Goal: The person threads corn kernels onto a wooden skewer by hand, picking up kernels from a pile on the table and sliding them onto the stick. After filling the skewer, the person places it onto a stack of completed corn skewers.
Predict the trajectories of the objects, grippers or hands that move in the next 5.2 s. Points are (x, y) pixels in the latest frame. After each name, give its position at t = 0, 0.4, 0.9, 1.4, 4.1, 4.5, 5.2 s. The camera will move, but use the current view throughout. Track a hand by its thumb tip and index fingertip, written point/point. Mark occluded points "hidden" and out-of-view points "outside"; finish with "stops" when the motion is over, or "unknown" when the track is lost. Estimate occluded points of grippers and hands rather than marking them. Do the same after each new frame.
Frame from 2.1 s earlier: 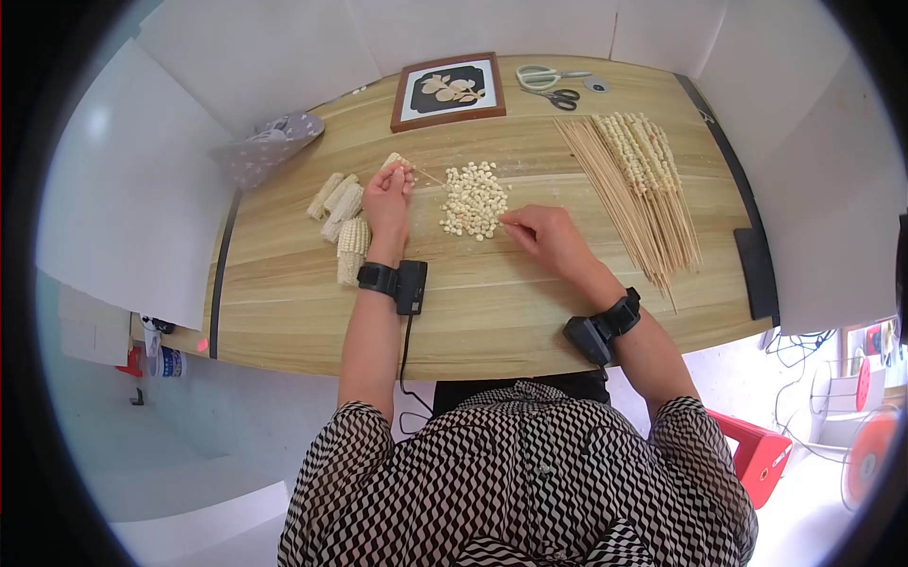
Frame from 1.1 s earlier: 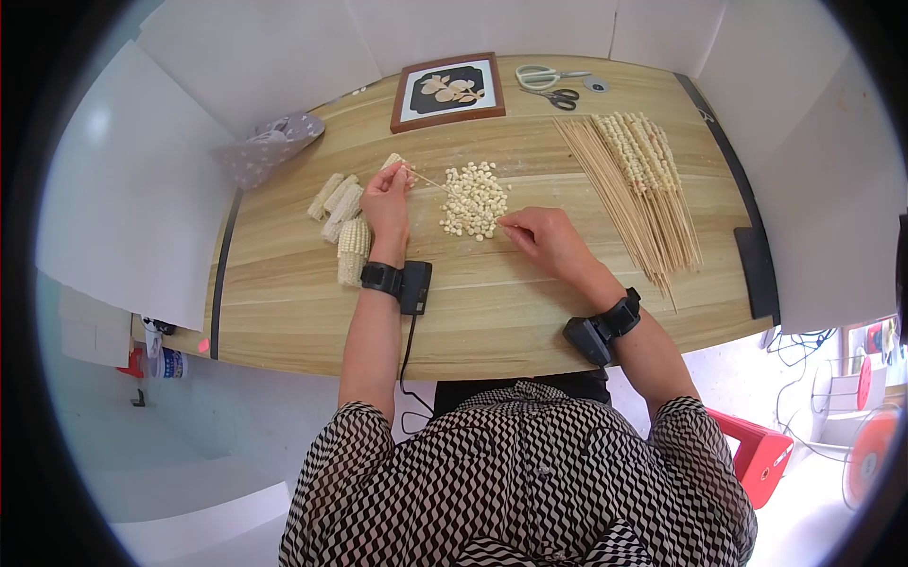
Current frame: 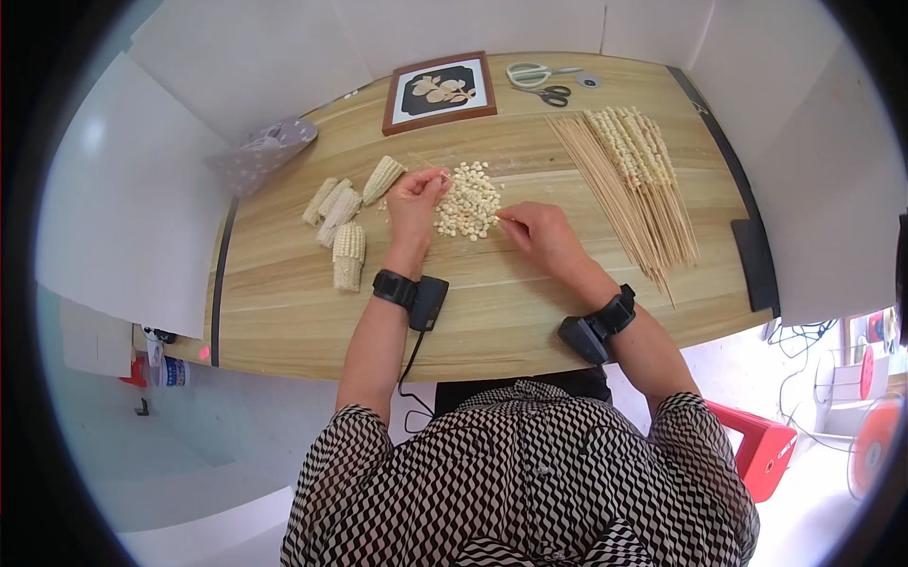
left hand: (436, 177)/(438, 169) (456, 180)/(460, 172) (437, 188)/(437, 181) (430, 183)/(430, 181) (396, 172)/(393, 166) stops

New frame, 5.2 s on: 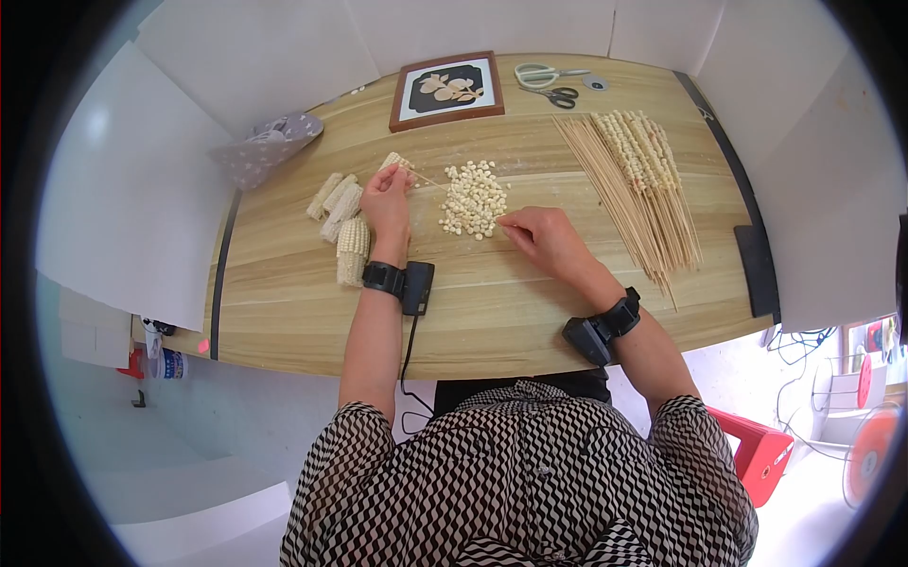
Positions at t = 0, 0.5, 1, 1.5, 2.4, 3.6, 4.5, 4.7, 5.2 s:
wooden skewer with corn kernels: (460, 197) (458, 197) (459, 197) (463, 194) (483, 175) (472, 176) (460, 188) stops
left hand: (401, 169)/(398, 165) (405, 169)/(401, 164) (402, 169)/(397, 164) (418, 171)/(414, 165) (440, 176)/(447, 163) (431, 188)/(431, 183) (404, 171)/(409, 167) (415, 180)/(417, 175) (425, 184)/(422, 185)

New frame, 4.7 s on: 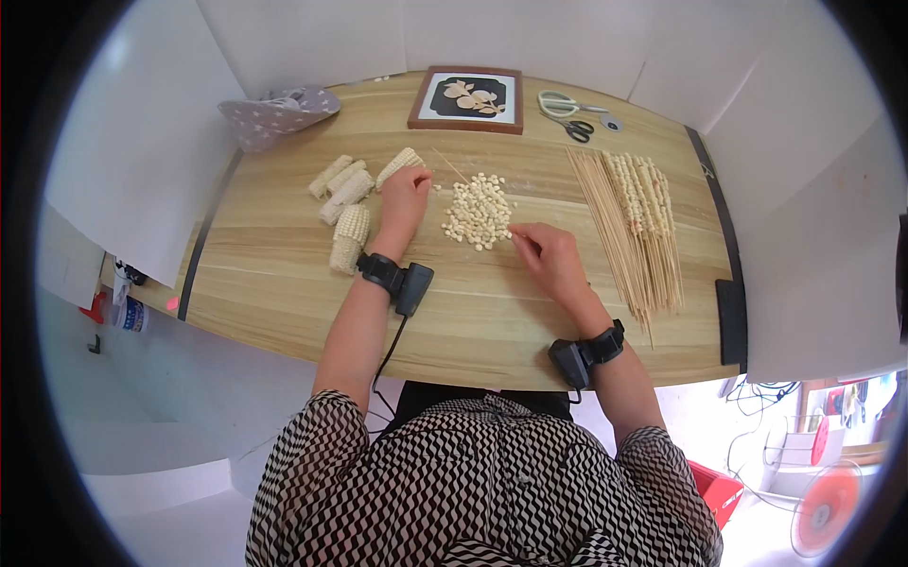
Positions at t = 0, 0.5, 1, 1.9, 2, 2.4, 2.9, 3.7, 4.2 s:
left hand: (427, 182)/(430, 177) (437, 187)/(433, 187) (439, 192)/(436, 184) (417, 167)/(415, 162) (417, 167)/(415, 162) (424, 167)/(423, 161) (468, 185)/(471, 180) (454, 191)/(455, 184) (436, 173)/(435, 168)

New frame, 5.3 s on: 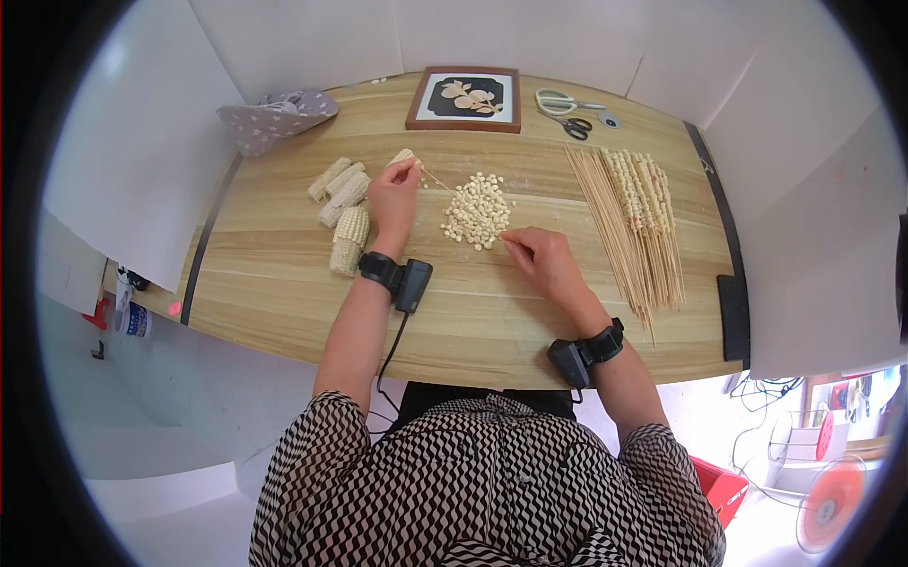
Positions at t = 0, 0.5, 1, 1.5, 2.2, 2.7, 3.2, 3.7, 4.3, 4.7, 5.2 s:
wooden skewer with corn kernels: (464, 201) (474, 196) (481, 191) (480, 192) (478, 192) (463, 202) (464, 202) (464, 202) (465, 201) (477, 194) (491, 185)
left hand: (416, 168)/(414, 160) (456, 182)/(457, 175) (464, 187)/(468, 177) (455, 194)/(459, 186) (438, 175)/(437, 172) (416, 167)/(414, 159) (415, 168)/(413, 163) (412, 167)/(411, 160) (421, 170)/(421, 164) (465, 186)/(468, 179) (457, 194)/(458, 188)

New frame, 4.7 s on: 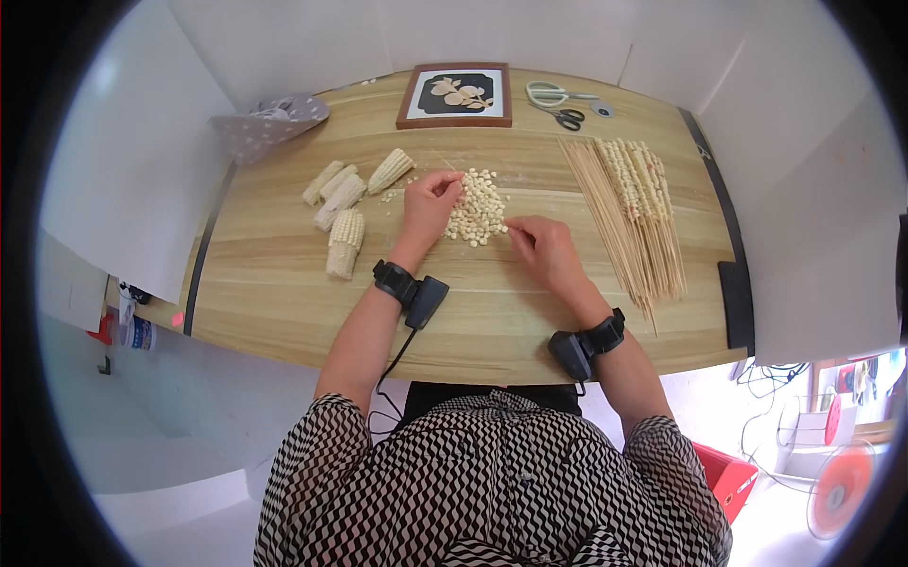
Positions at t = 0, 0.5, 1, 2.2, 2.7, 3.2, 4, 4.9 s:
left hand: (457, 182)/(460, 175) (450, 191)/(451, 185) (450, 193)/(449, 189) (407, 165)/(408, 159) (405, 165)/(404, 160) (410, 167)/(410, 161) (445, 177)/(449, 173) (442, 195)/(442, 189)

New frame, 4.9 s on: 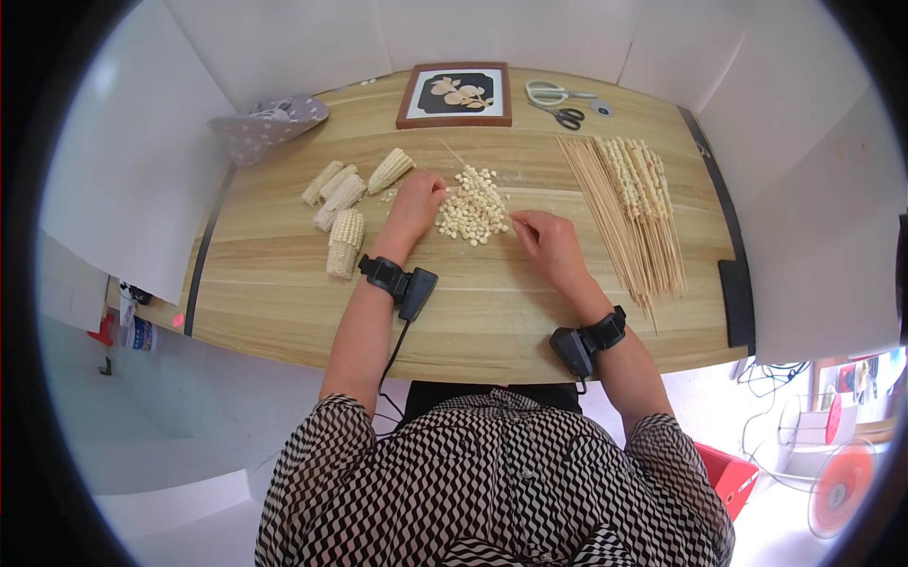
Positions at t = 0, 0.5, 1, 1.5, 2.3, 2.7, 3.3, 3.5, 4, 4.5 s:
wooden skewer with corn kernels: (465, 192) (460, 195) (457, 198) (458, 198) (469, 191) (497, 169) (514, 165) stops
left hand: (442, 194)/(442, 188) (410, 166)/(413, 161) (403, 164)/(406, 160) (409, 164)/(411, 161) (448, 174)/(453, 171) (455, 178)/(458, 161) (490, 213)/(493, 182) (484, 230)/(488, 194) (480, 233)/(487, 199) (470, 200)/(464, 170)

